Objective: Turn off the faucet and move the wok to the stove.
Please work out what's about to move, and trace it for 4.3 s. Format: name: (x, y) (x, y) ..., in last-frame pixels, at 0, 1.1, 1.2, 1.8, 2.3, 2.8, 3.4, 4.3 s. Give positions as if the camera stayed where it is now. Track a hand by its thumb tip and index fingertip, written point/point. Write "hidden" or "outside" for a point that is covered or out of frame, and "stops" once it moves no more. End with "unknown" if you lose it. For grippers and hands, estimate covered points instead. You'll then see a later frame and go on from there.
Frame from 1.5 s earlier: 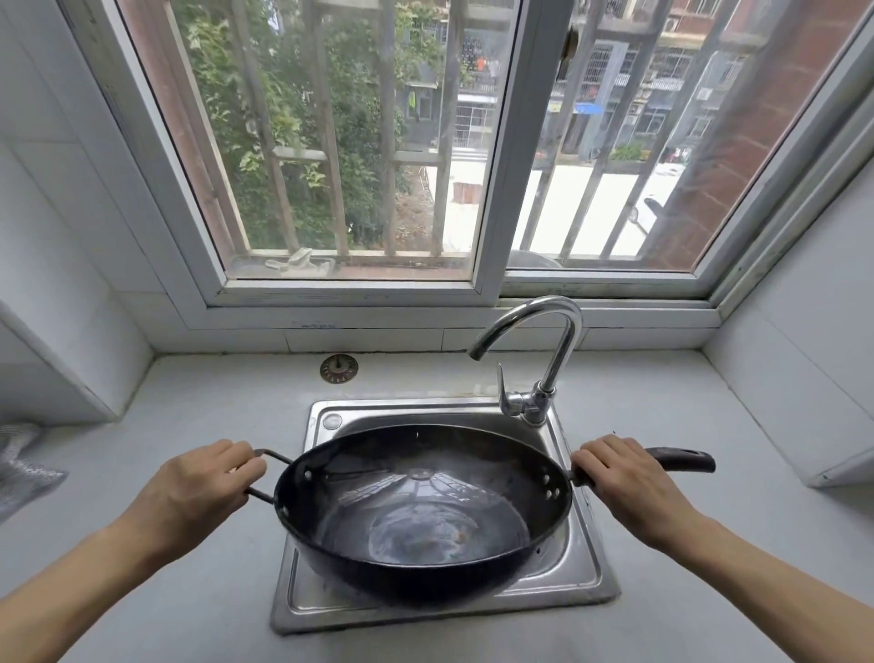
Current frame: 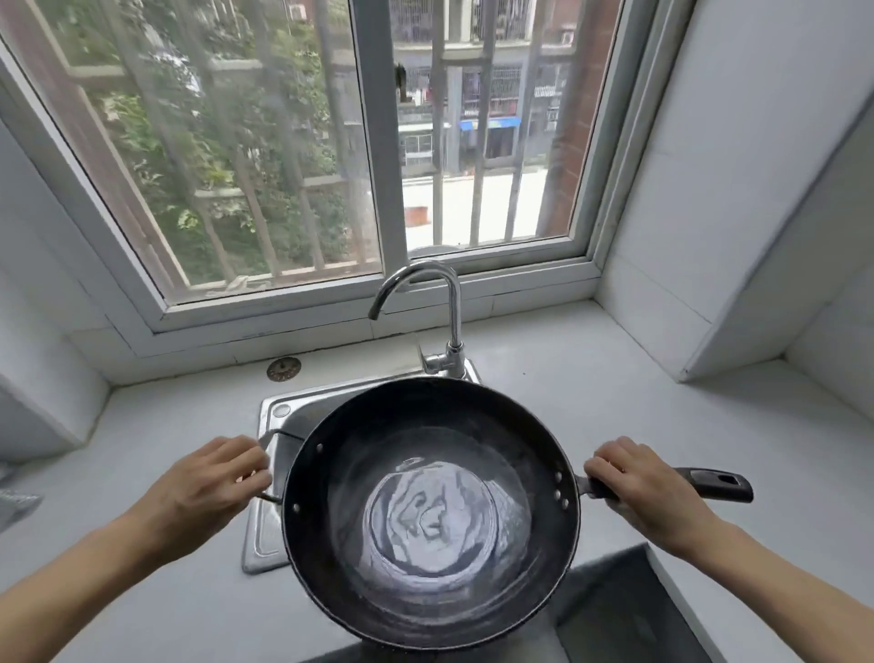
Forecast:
black wok: (430, 513) (801, 662) outside outside outside outside outside outside
left hand: (246, 480)/(252, 488) (612, 441)/(614, 443) (660, 450)/(658, 450) (775, 457)/(779, 468) (815, 440)/(814, 455) (828, 451)/(851, 469) (837, 455)/outside (850, 651)/(870, 645)
right hand: (623, 506)/(595, 481) outside outside outside outside outside outside outside

